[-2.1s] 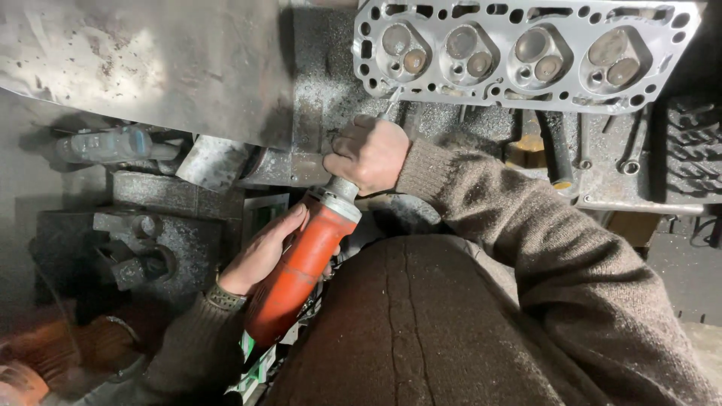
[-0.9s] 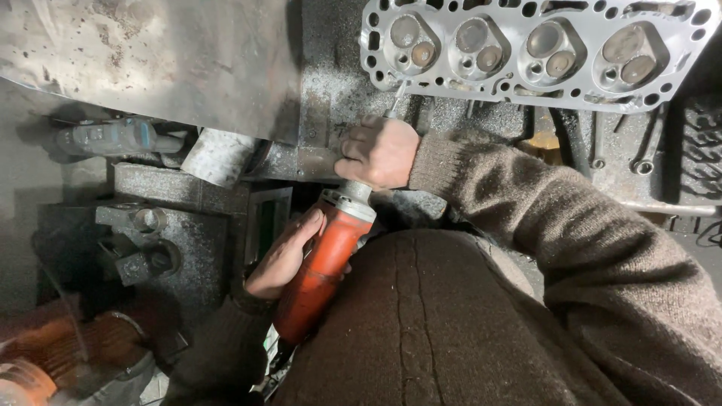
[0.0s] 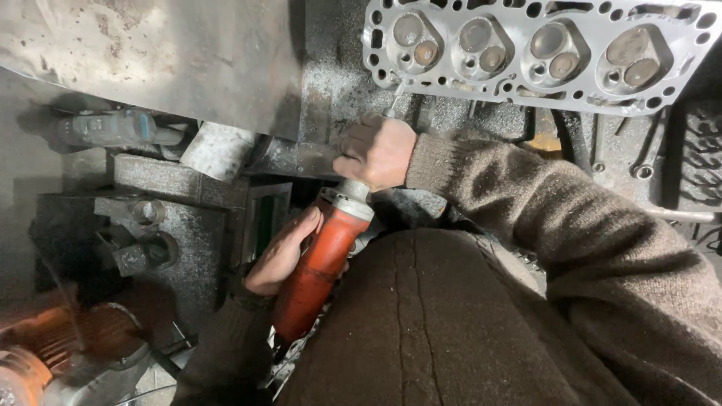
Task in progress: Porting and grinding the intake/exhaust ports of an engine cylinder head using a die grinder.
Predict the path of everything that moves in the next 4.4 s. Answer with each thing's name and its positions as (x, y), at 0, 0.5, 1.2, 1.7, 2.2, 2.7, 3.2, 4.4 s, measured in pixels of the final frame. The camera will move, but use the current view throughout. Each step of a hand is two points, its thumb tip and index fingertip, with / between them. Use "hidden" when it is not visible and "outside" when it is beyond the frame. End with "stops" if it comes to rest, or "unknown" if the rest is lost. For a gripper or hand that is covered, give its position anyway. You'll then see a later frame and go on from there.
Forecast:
orange and silver die grinder: (341, 219) (348, 221) (346, 217) (336, 213) (306, 191) (322, 221) (363, 240) (388, 245)
slim metal burr bit: (399, 92) (396, 93) (385, 90) (380, 89) (389, 91) (379, 100) (421, 125) (464, 138)
left hand: (315, 212)/(344, 232) (320, 211)/(347, 233) (319, 214)/(326, 237) (315, 207)/(328, 214) (289, 180)/(296, 197) (309, 230)/(317, 210) (344, 177)/(363, 198) (383, 202)/(415, 223)
right hand: (347, 169)/(349, 164) (353, 174)/(345, 164) (341, 166)/(343, 162) (335, 168)/(338, 158) (319, 151)/(330, 145) (323, 170)/(335, 167) (372, 227)/(372, 200) (398, 204)/(403, 189)

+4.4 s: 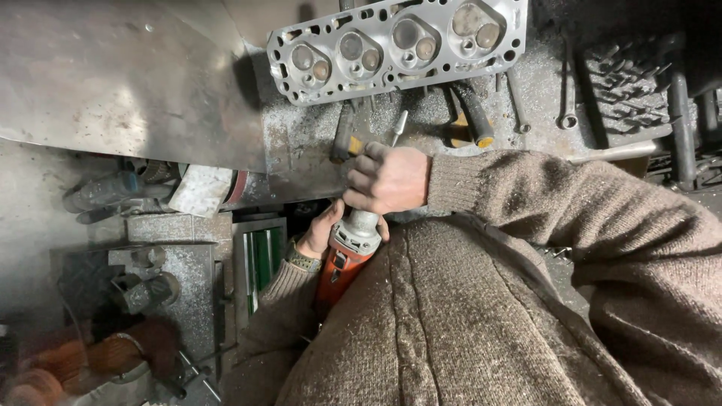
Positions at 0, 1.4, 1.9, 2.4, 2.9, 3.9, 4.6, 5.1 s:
orange and silver die grinder: (353, 241) (379, 242) (455, 228) (447, 227) (474, 215) (516, 200) (498, 195) (493, 194)
smaller silver combination wrench: (514, 99) (514, 99) (514, 99) (513, 91) (650, 171) (611, 143) (583, 121) (570, 124)
larger silver combination wrench: (567, 82) (567, 82) (567, 82) (567, 82) (567, 82) (567, 82) (567, 82) (586, 56)
slim metal burr bit: (400, 125) (418, 106) (534, 104) (535, 133) (586, 125) (572, 104) (537, 98) (533, 94)
left hand: (339, 202)/(377, 216) (376, 213)/(417, 190) (492, 128)/(526, 156) (509, 145)/(519, 168) (554, 127)/(574, 146) (576, 132)/(559, 142) (547, 117)/(532, 125) (537, 118)/(514, 112)
right hand: (352, 201)/(357, 186) (428, 228)/(404, 221) (475, 255)/(458, 236) (514, 137)/(531, 125) (649, 227)/(638, 229) (611, 165)/(612, 162) (595, 126)/(592, 111) (585, 108)/(591, 103)

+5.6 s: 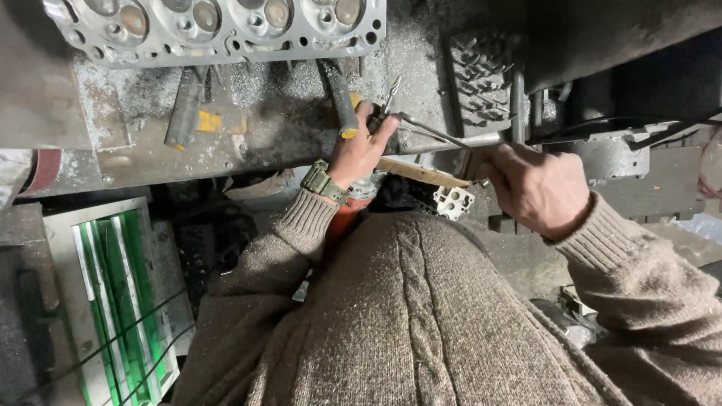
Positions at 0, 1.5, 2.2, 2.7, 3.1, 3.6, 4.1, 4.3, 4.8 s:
orange and silver die grinder: (359, 193) (353, 189) (354, 197) (376, 201) (381, 202) (379, 206) (373, 208) (377, 207) (359, 229)
smaller silver combination wrench: (420, 134) (413, 127) (437, 170) (454, 215) (455, 216) (455, 221) (451, 224) (455, 226) (453, 238)
larger silver combination wrench: (446, 138) (430, 122) (440, 151) (440, 91) (481, 147) (565, 158) (540, 143) (538, 138) (528, 88)
slim metal burr bit: (394, 90) (380, 85) (404, 109) (442, 138) (438, 143) (532, 142) hidden hidden hidden
left hand: (395, 117)/(377, 112) (387, 102)/(381, 120) (399, 132)/(392, 142) (426, 157)/(430, 169) (427, 170)/(428, 171) (425, 180)/(427, 184) (417, 182)/(420, 185) (421, 182)/(422, 185) (423, 177)/(424, 192)
right hand: (489, 163)/(494, 160) (401, 150)/(449, 99) (433, 168)/(452, 177) (414, 86)/(412, 92) (428, 160)/(434, 151) (515, 142)/(523, 138) (515, 132)/(519, 137) (510, 134)/(523, 142) (512, 81)/(527, 81)

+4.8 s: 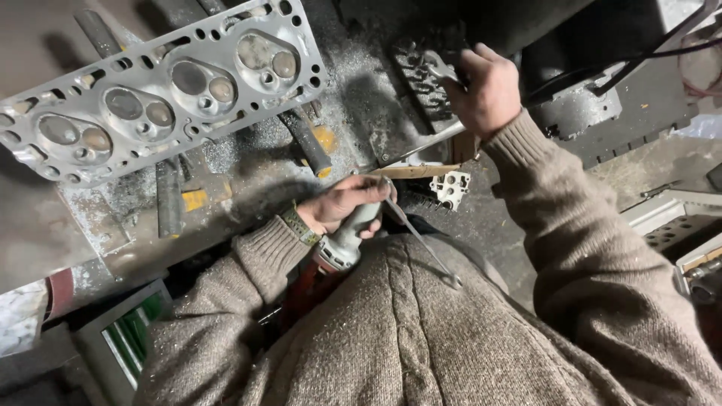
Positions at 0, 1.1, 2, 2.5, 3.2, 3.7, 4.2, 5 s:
orange and silver die grinder: (336, 254) (315, 257) (309, 256) (304, 254) (301, 245) stops
smaller silver combination wrench: (421, 239) (415, 226) (390, 248) (390, 239) (387, 219) (385, 206) (393, 228) (377, 205)
larger silver combination wrench: (451, 77) (431, 129) (385, 179) hidden hidden (393, 201) (388, 170) (381, 188)
fluted metal burr bit: hidden (385, 154) (363, 169) (365, 166) (356, 169) (355, 164) (363, 169) (344, 159)
left hand: (381, 188)/(389, 200) (366, 201)/(374, 197) (348, 188)/(358, 197) (348, 193)/(354, 195) (353, 196)/(347, 196) (358, 198)/(349, 191) (356, 206)/(354, 199) (352, 185)/(340, 175)
right hand: (442, 69)/(456, 65) (400, 149)/(397, 144) (379, 183)/(381, 179) (382, 195)/(378, 180) (364, 202)/(377, 191) (408, 218)/(412, 212) (382, 179)/(383, 184) (394, 210)/(399, 190)

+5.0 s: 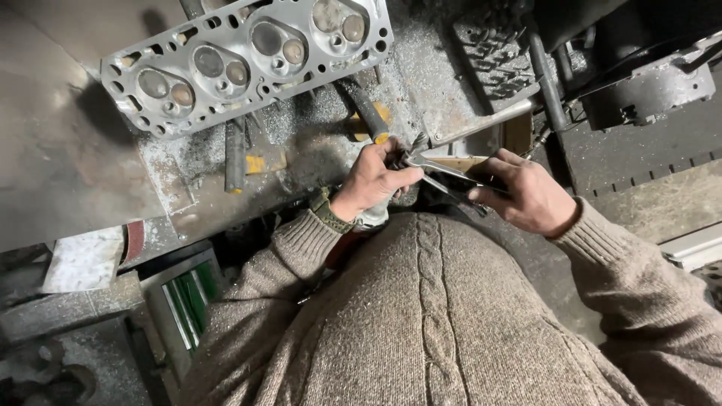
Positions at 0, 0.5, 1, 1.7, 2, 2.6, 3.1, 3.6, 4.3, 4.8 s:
orange and silver die grinder: (370, 220) (367, 214) (371, 218) (358, 219) (352, 224) (358, 222) (349, 225) (350, 224) (348, 227) (346, 237)
smaller silver combination wrench: (447, 191) (453, 192) (457, 208) (437, 177) (428, 178) (406, 137) (432, 181) (429, 201) (417, 180) (422, 194)
larger silver combination wrench: (453, 173) (478, 159) (440, 150) (439, 156) (432, 152) (423, 138) (441, 148) (413, 147) (410, 153) (482, 122)
fluted metal burr bit: (417, 142) (417, 141) (409, 166) (390, 147) (372, 150) (376, 160) (375, 174) (363, 177) (377, 162) (379, 173)
left hand: (424, 168)/(410, 158) (432, 177)/(419, 169) (427, 192)/(421, 180) (400, 171)/(386, 160) (396, 172)/(377, 163) (397, 178)/(385, 162) (395, 205)/(401, 189) (387, 208)/(392, 198) (403, 184)/(384, 179) (395, 197)/(384, 189)
right hand: (466, 196)/(471, 176) (491, 170)/(491, 169) (435, 126)/(458, 141) (444, 164)/(457, 139) (457, 182)/(467, 142) (426, 123)/(444, 120) (458, 120)/(474, 126) (415, 162)/(437, 132) (412, 183)/(422, 151) (457, 139)/(470, 144)

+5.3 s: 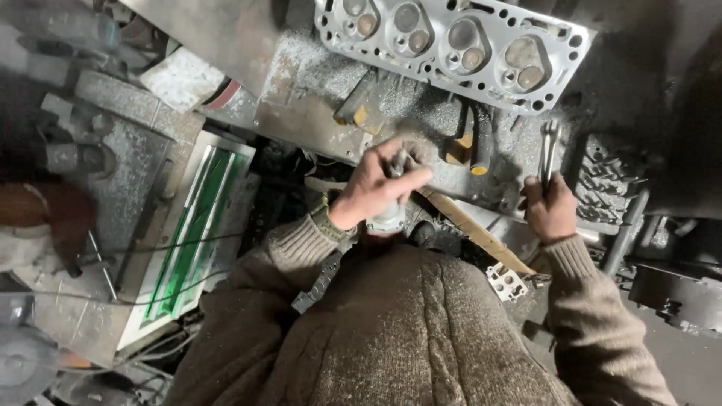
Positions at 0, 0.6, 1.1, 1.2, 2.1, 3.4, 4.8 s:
orange and silver die grinder: (386, 221) (307, 204) (246, 189) (249, 186) (273, 171) (280, 164) (281, 161)
smaller silver combination wrench: (545, 160) (490, 125) (490, 125) (490, 125) hidden hidden hidden
larger silver combination wrench: (553, 158) (510, 147) (510, 147) (510, 147) hidden hidden hidden
fluted metal burr bit: (399, 160) (326, 96) (277, 75) (283, 76) (309, 48) (332, 52) (325, 49)
left hand: (432, 176)/(424, 163) (338, 128)/(335, 114) (226, 176)/(242, 164) (227, 175)/(244, 170) (249, 173)/(268, 183) (251, 151)/(277, 176) (254, 151)/(279, 165)
right hand: (526, 178)/(531, 189) (290, 229)/(305, 188) (247, 203)/(273, 190) (246, 188)/(270, 185) (262, 124)/(276, 117) (277, 116)/(285, 111) (276, 115)/(280, 110)

